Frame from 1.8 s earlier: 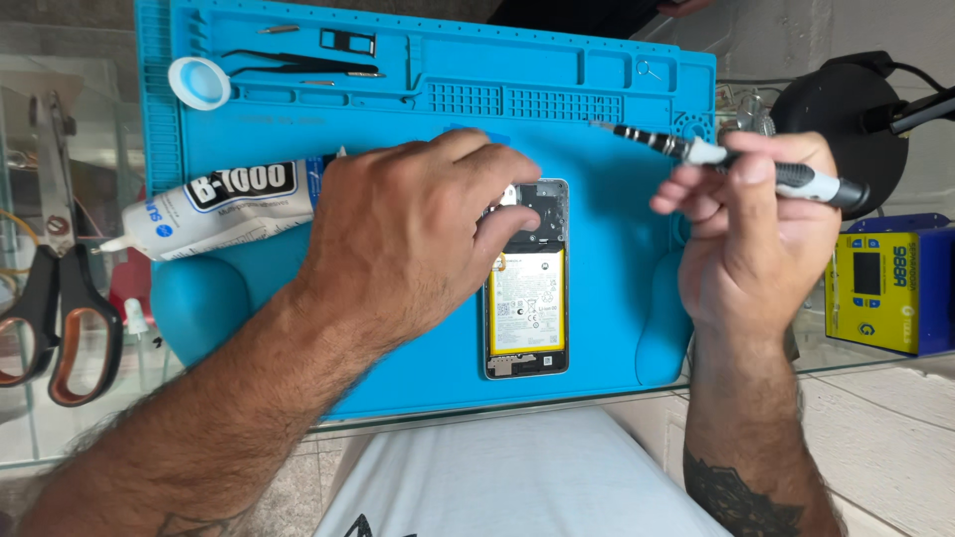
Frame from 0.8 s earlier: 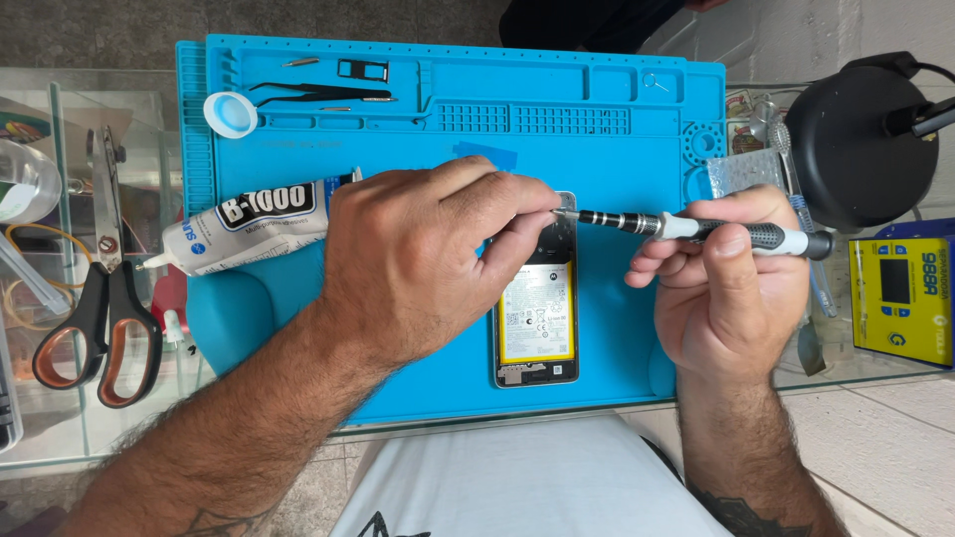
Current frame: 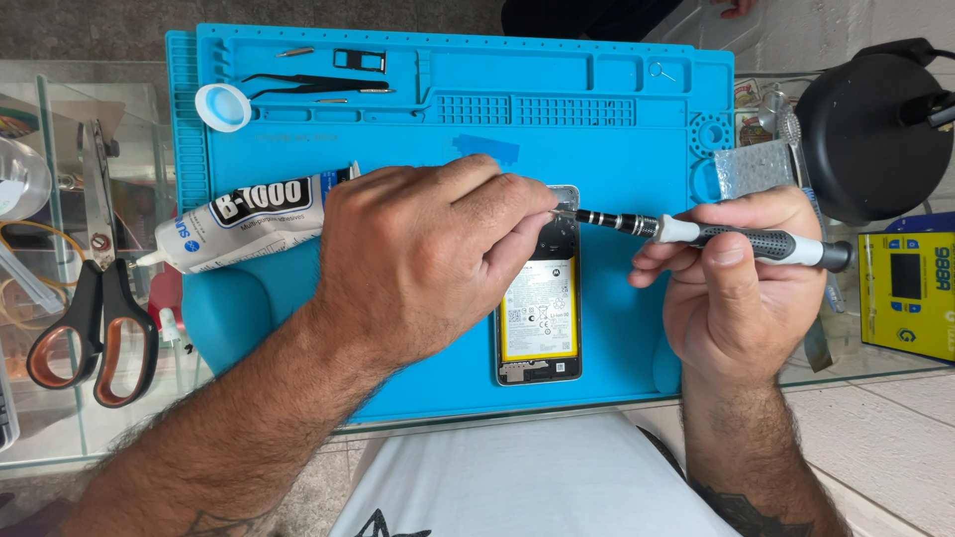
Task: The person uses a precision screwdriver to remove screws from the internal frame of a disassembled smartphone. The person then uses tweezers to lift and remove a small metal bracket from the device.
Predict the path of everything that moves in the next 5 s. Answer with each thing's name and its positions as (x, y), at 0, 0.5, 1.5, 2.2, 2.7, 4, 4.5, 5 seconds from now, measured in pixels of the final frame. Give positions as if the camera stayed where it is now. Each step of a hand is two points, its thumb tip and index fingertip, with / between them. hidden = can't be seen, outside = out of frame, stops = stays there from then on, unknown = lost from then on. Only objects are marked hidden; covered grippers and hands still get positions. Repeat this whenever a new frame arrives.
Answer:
black and white precision screwdriver: (701, 234) (703, 234) (695, 409) (634, 401) (624, 411) (620, 420) (633, 391) (608, 423)
left hand: (555, 206)/(542, 203) (552, 207)/(535, 206) (602, 402)/(589, 371) (592, 377)/(569, 353) (602, 405)/(586, 358) (607, 436)/(548, 371) (601, 391)/(576, 364) (598, 419)/(545, 366)
right hand: (728, 238)/(708, 214) (726, 234)/(707, 212) (649, 427)/(658, 354) (601, 410)/(699, 393) (609, 453)/(667, 383) (617, 421)/(649, 409) (586, 405)/(670, 378) (629, 443)/(629, 408)

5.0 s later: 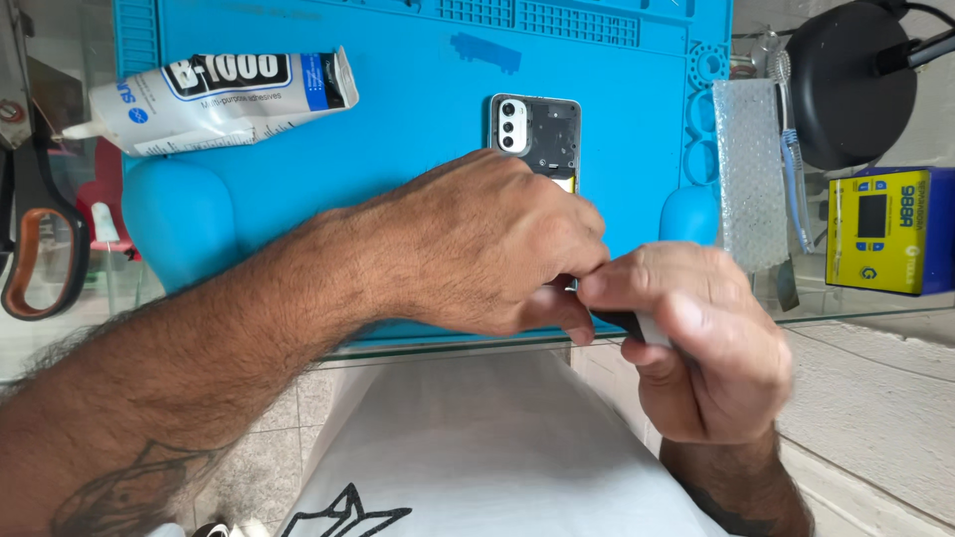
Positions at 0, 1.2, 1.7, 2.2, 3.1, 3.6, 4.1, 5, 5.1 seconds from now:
black and white precision screwdriver: (630, 321) (630, 286) (630, 312) (624, 310) (624, 305) (748, 266) (744, 48) (771, 72) (789, 101)
left hand: (600, 340)/(544, 290) (586, 287)/(546, 282) (593, 326)/(556, 295) (594, 329)/(566, 290) (581, 292)/(553, 280) (602, 222)/(581, 219) (554, 174)/(506, 165) (559, 130)/(539, 93) (570, 133)/(563, 56)
right hand: (646, 346)/(660, 295) (597, 329)/(660, 305) (600, 341)/(683, 309) (624, 332)/(664, 285) (581, 316)/(667, 274) (738, 292)/(780, 249) (759, 33)/(759, 23) (801, 65)/(786, 47) (842, 105)/(819, 80)

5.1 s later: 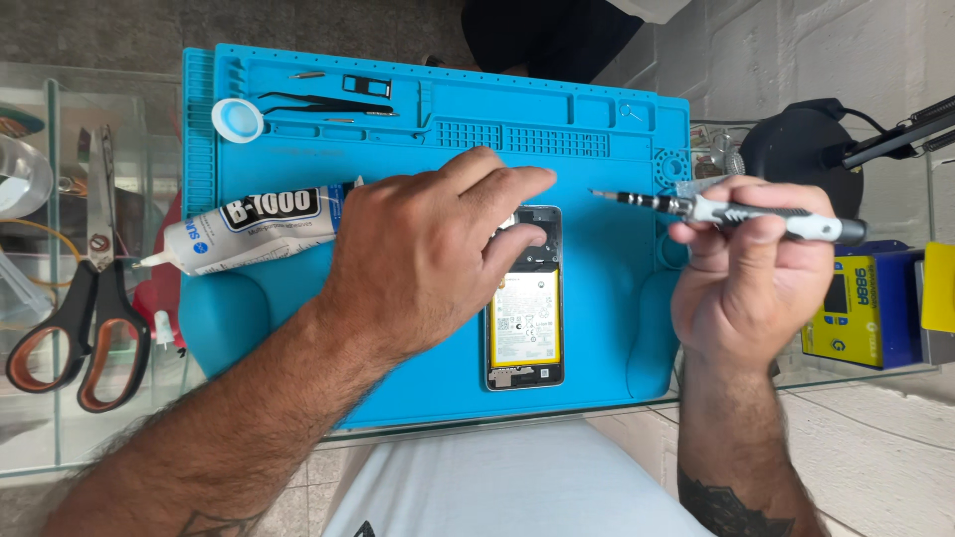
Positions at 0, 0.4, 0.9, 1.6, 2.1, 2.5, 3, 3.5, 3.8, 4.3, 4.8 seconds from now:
black and white precision screwdriver: (728, 213) (713, 248) (718, 250) (717, 407) (657, 428) (650, 421) (645, 421) (616, 411) (612, 416) (627, 413) (599, 430)
left hand: (549, 240)/(539, 185) (580, 252)/(574, 214) (583, 249)/(572, 232) (611, 421)/(616, 383) (588, 405)/(562, 390) (595, 373)/(544, 375) (576, 391)/(578, 383) (592, 426)/(574, 385) (587, 414)/(577, 398) (587, 419)/(569, 389) (587, 431)/(553, 396)
right hand: (767, 222)/(752, 196) (760, 255)/(732, 228) (759, 258)/(731, 232) (670, 423)/(780, 355) (643, 459)/(629, 383) (615, 420)/(659, 393) (605, 428)/(638, 396) (593, 436)/(642, 373) (584, 436)/(645, 397) (600, 412)/(650, 435) (614, 441)/(622, 418)

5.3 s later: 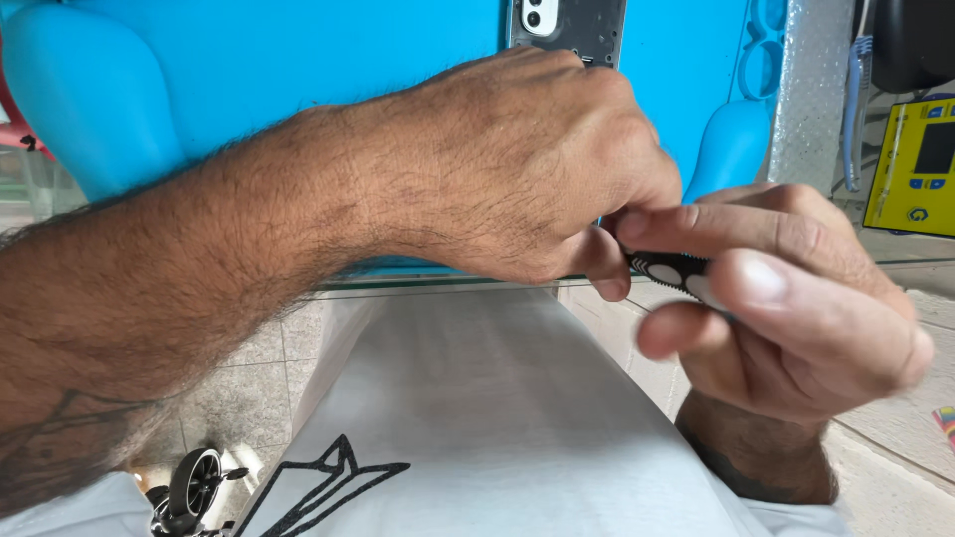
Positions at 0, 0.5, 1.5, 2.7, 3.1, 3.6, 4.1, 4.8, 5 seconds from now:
black and white precision screwdriver: (683, 274) (669, 285) (661, 271) outside (884, 55) (873, 103) (871, 115) (879, 118) (864, 196)
left hand: (624, 295)/(588, 240) (623, 286)/(603, 277) (593, 225)/(597, 246) (590, 113)/(537, 79) (648, 49)/outside (720, 30)/outside (712, 28)/outside (670, 97)/outside (695, 164)/(729, 82)
right hand: (644, 337)/(744, 265) (699, 290)/(707, 274) (647, 281)/(683, 272) outside outside/(917, 42) (939, 100)/(884, 84) (935, 110)/(885, 95) (945, 107)/(900, 87) (873, 199)/(848, 165)

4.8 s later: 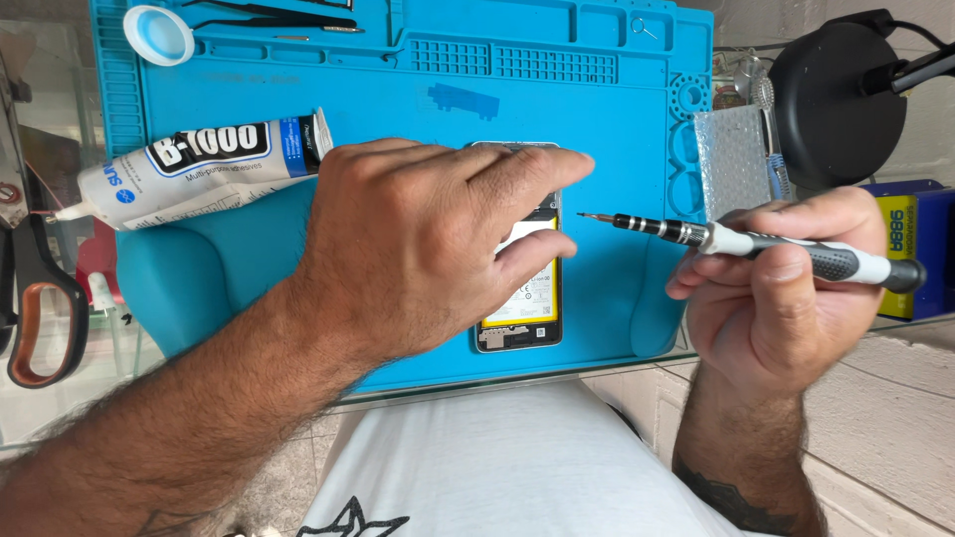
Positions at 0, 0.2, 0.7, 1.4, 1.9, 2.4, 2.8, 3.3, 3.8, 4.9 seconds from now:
black and white precision screwdriver: (749, 246) (751, 306) (712, 369) (686, 352) (675, 355) (676, 354) (663, 369) (653, 353) stops
left hand: (584, 242)/(573, 170) (603, 297)/(615, 241) (620, 353)/(579, 332) (598, 308)/(561, 323) (598, 312)/(565, 323) (602, 317)/(565, 320) (614, 366)/(605, 326) (627, 383)/(593, 331) (622, 368)/(619, 328) (610, 348)/(602, 337)
right hand: (785, 245)/(764, 220) (750, 313)/(741, 277) (648, 364)/(680, 338) (638, 348)/(715, 310) (631, 355)/(739, 328) (634, 355)/(751, 339) (651, 416)/(712, 321) (636, 355)/(703, 341) (663, 410)/(713, 286) (594, 366)/(693, 313)

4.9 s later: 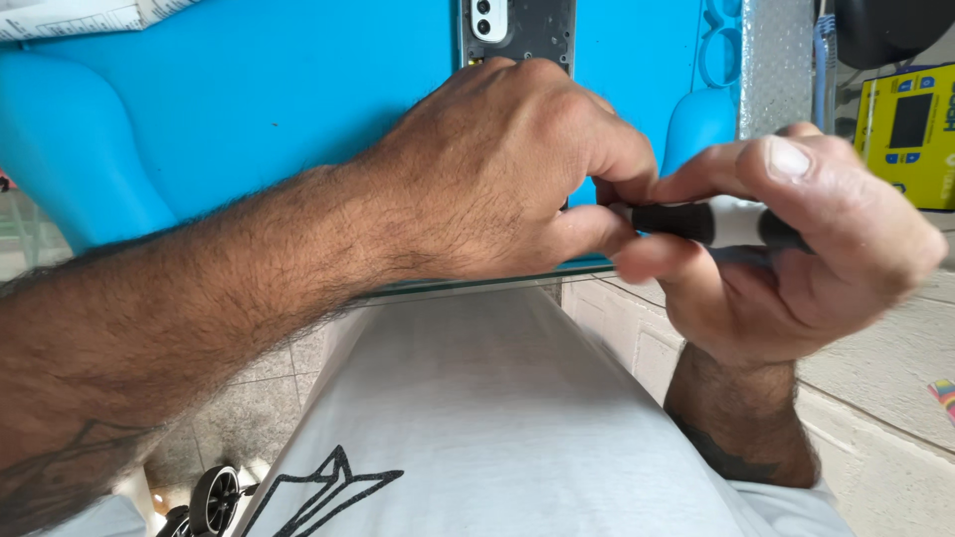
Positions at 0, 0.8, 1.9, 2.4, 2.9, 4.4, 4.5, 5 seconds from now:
black and white precision screwdriver: (694, 221) (691, 239) (672, 224) (666, 225) (670, 234) (709, 219) (720, 216) (696, 232)
left hand: (633, 229)/(622, 220) (624, 253)/(602, 239) (629, 228)/(624, 222) (594, 212)/(621, 226) (602, 218)/(602, 222) (655, 229)/(590, 175) (631, 221)/(576, 196) (630, 230)/(547, 215)
right hand: (616, 246)/(769, 147) (656, 245)/(670, 190) (606, 219)/(714, 194) (623, 255)/(713, 177) (645, 248)/(712, 204) (623, 226)/(747, 184) (624, 231)/(761, 175) (651, 253)/(735, 188)

